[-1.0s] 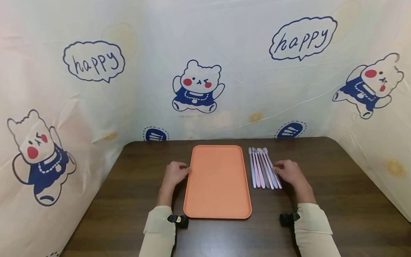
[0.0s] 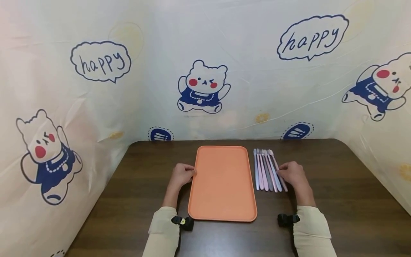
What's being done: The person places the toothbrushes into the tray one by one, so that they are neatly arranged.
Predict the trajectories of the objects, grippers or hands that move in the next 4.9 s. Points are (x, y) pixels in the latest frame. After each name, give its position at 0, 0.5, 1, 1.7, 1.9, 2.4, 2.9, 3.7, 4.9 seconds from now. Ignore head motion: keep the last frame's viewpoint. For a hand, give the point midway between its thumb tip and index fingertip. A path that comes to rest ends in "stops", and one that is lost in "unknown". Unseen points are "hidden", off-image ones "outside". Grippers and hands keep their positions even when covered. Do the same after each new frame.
slim pink toothbrush: (278, 170) (279, 171) (279, 167) (273, 164) (273, 164) (270, 163) (267, 164) (260, 164) (248, 167)
right hand: (274, 172) (274, 172) (274, 168) (268, 165) (267, 163) (264, 163) (261, 165) (254, 164) (242, 168)

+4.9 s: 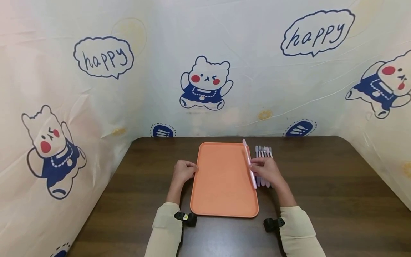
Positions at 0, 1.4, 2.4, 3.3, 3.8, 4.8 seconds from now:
slim pink toothbrush: (250, 164) (237, 165) (228, 166) (216, 167) (211, 169) (207, 170)
right hand: (244, 165) (232, 165) (223, 166) (211, 168) (204, 170) (200, 171)

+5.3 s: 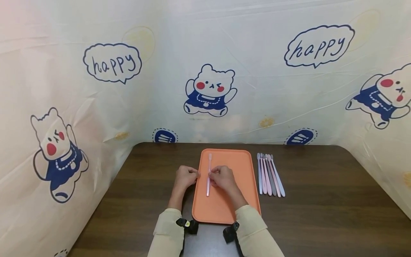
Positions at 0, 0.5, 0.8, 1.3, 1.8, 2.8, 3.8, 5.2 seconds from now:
right hand: (204, 174) (222, 167) (236, 165) (257, 165) (269, 168) (275, 177) (274, 178) (276, 175)

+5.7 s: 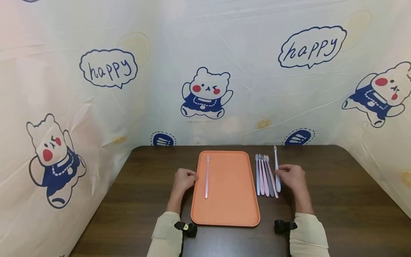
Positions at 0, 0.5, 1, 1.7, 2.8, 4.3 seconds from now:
light blue toothbrush: (277, 169) (270, 170) (262, 171) (246, 171) (230, 171) (223, 173)
right hand: (272, 171) (265, 171) (257, 173) (240, 172) (225, 171) (218, 175)

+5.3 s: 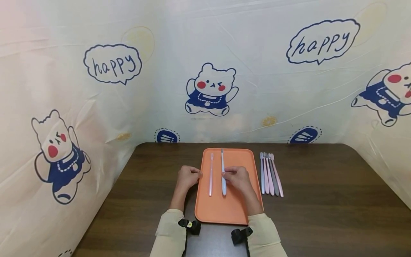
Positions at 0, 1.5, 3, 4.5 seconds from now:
right hand: (217, 173) (215, 173) (213, 176) (263, 166)

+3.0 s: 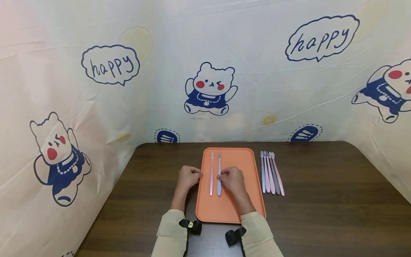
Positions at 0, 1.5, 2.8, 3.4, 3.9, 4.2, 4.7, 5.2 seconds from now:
pale pink toothbrush: (277, 173) hidden (277, 174) (278, 174) (279, 172) (277, 170) (269, 168) (261, 168)
right hand: (213, 176) (264, 165) (273, 177) (273, 178) (274, 175) (272, 173) (265, 172) (256, 171)

